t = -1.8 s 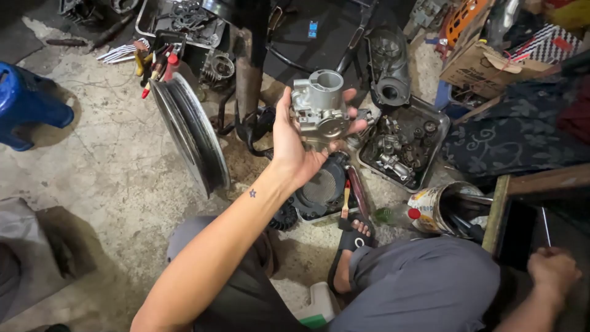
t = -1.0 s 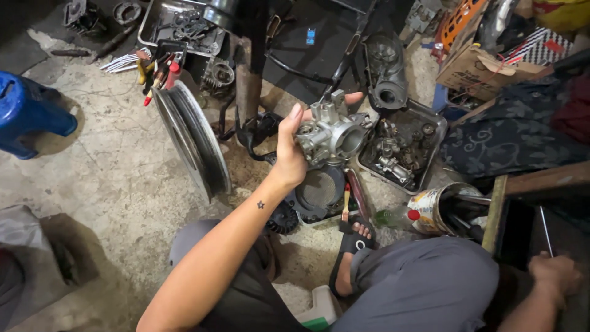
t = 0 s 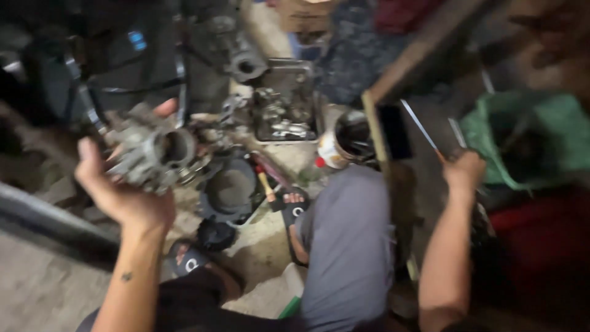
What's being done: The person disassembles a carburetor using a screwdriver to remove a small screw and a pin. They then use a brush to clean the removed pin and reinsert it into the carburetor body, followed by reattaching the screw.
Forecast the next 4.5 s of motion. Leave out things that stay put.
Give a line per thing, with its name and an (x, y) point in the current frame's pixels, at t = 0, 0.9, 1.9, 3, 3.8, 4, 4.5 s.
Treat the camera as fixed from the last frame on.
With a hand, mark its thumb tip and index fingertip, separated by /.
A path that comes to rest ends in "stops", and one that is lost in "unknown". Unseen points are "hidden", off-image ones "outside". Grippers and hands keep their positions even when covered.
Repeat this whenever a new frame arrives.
short silver throttle body: (152, 152) (96, 174) (78, 189) (189, 154) (209, 136) stops
long orange-handled screwdriver: (431, 143) (425, 127) (164, 82) (185, 63) (195, 54) (195, 55) (170, 101)
left hand: (85, 145)/(159, 107) (29, 195)/(107, 125) (36, 227)/(93, 120) (198, 203)/(118, 118) (194, 190)/(145, 122) (170, 204)/(139, 123) (192, 180)/(165, 138)
right hand: (436, 150)/(451, 160) (434, 154)/(437, 151) (210, 128)/(202, 130) (227, 129)/(204, 136) (255, 108)/(232, 142) (254, 109)/(227, 134) (241, 130)/(213, 152)

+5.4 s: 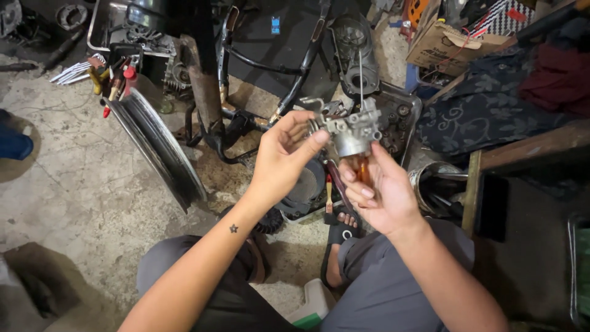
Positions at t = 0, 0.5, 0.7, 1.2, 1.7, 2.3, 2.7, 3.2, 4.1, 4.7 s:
short silver throttle body: (350, 127) (345, 125) (346, 127) (345, 126) (331, 122) (326, 122) (325, 125) (331, 128) (321, 136) (317, 119)
long orange-handled screwdriver: (362, 106) (362, 105) (365, 102) (368, 103) (360, 114) (389, 97) (391, 99) (385, 98) (525, 113) (544, 98)
left hand: (328, 133)/(321, 118) (304, 125)/(314, 123) (312, 127)/(318, 118) (314, 128)/(321, 123) (300, 113)/(319, 120) (288, 104)/(311, 119) (289, 105)/(310, 123) (296, 116)/(313, 133) (344, 155)/(331, 156) (355, 148)/(344, 145)
right hand: (373, 138)/(341, 159) (378, 130)/(339, 169) (374, 140)/(344, 155) (382, 133)/(341, 161) (377, 134)/(330, 151) (378, 137)/(355, 144) (371, 139)/(360, 128) (372, 139)/(362, 136) (510, 124)/(488, 118) (527, 123)/(506, 119)

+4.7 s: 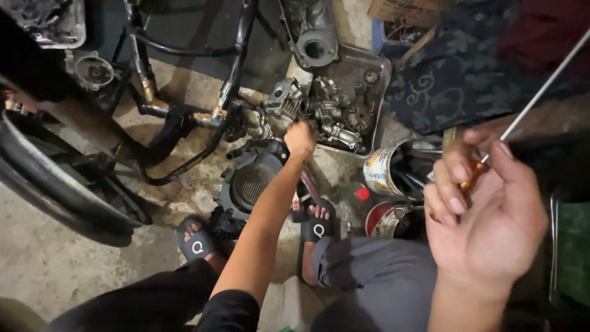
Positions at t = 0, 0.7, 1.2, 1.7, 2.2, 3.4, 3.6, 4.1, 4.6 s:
long orange-handled screwdriver: (525, 111) (519, 123) (512, 122) (522, 115) (449, 96) (244, 129) (256, 130) (241, 148) (269, 139)
throttle body with long intake pipe: (339, 135) (339, 135) (325, 133) (357, 122) (277, 182) (57, 309) (56, 324) (38, 287) outside
left hand: (317, 132)/(305, 130) (351, 143)/(353, 133) (350, 139)/(351, 138) (365, 135)/(361, 122) (284, 105)/(303, 92) (153, 166)/(191, 169) (159, 165)/(197, 171) (111, 169)/(159, 143) (164, 190)/(162, 146)
right hand: (499, 149)/(470, 143) (508, 153)/(478, 142) (506, 144)/(479, 141) (506, 149)/(477, 142) (412, 136)/(385, 137) (226, 212)/(225, 186) (237, 209)/(233, 185) (241, 203)/(229, 197) (261, 192)/(262, 199)

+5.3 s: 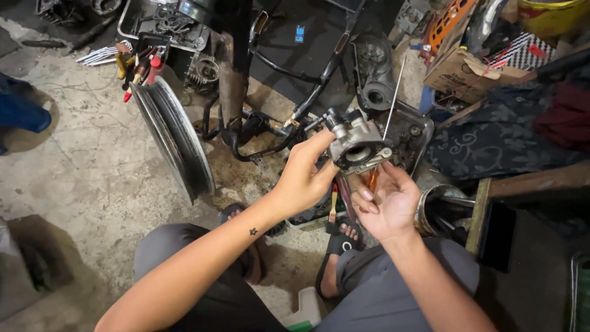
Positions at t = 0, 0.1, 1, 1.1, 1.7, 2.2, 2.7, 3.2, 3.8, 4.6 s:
long orange-handled screwdriver: (388, 122) (393, 125) (431, 131) (442, 125) (461, 121) (413, 132) (434, 125) (439, 126) (447, 122) (442, 115)
throttle body with long intake pipe: (356, 141) (357, 142) (358, 144) (359, 143) (361, 141) (355, 149) (349, 140) (350, 140) (350, 138) (336, 137)
left hand: (348, 152)/(357, 118) (348, 152)/(358, 121) (374, 172)/(345, 120) (366, 160)/(345, 119) (358, 153)/(344, 118) (369, 165)/(351, 146) (359, 152)/(342, 130) (354, 150)/(337, 112) (340, 135)/(335, 114) (319, 116)/(318, 107)
right hand: (387, 162)/(368, 152) (388, 165)/(370, 154) (386, 171)/(403, 142) (381, 167)/(407, 134) (379, 166)/(415, 133) (372, 171)/(390, 142) (397, 160)/(407, 121) (395, 161)/(405, 127) (394, 157)/(410, 129) (367, 166)/(408, 127)

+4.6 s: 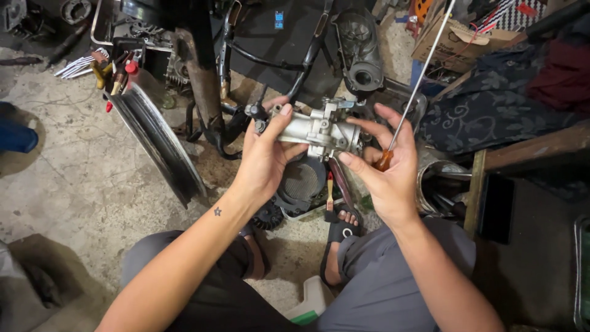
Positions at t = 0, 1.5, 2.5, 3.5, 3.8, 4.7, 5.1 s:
long orange-handled screwdriver: (415, 92) (390, 102) (530, 103) (524, 94) (520, 97) (532, 106) (536, 103)
throttle body with long intake pipe: (309, 127) (308, 140) (355, 134) (369, 157) (368, 159) (383, 157) (383, 157)
gray carburetor with slide tower: hidden hidden hidden (363, 135) (363, 135) (363, 135) (372, 124)
left hand: (288, 107)/(288, 97) (282, 102)/(282, 96) (356, 122)/(332, 127) (383, 164)/(360, 168) (379, 165)/(352, 167) (370, 146)/(372, 122) (384, 125)/(379, 106)
right hand: (343, 154)/(382, 108) (348, 155)/(353, 130) (509, 118)/(490, 117) (509, 119)/(488, 120) (508, 121)/(486, 120) (524, 125)/(505, 125) (520, 127)/(503, 130)

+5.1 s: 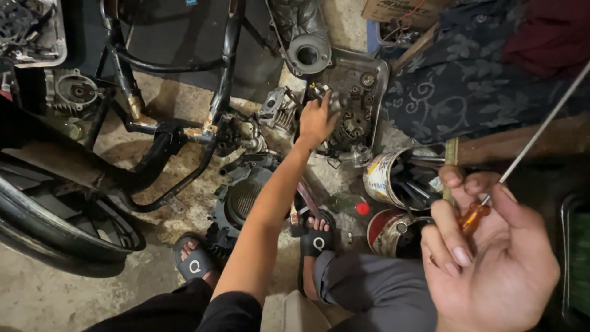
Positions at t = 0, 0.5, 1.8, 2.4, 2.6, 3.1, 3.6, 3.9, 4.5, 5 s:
long orange-handled screwdriver: (524, 155) (520, 147) (225, 199) (195, 234) (265, 208) (235, 191) (229, 199) (127, 266) (108, 320) (122, 312)
gray carburetor with slide tower: (324, 113) (347, 105) (145, 267) (164, 296) (170, 276) (177, 281) (161, 288) outside outside outside
left hand: (339, 112)/(329, 90) (335, 115)/(337, 92) outside/(100, 260) outside/(151, 272) outside/(141, 264) outside/(118, 289) (158, 331)/(53, 331) outside outside outside
right hand: (500, 192)/(473, 200) (475, 198)/(442, 205) (202, 294)/(200, 272) (198, 303)/(195, 292) (231, 268)/(228, 242) (227, 273)/(220, 234) (229, 286)/(223, 242) outside/(181, 310) outside outside

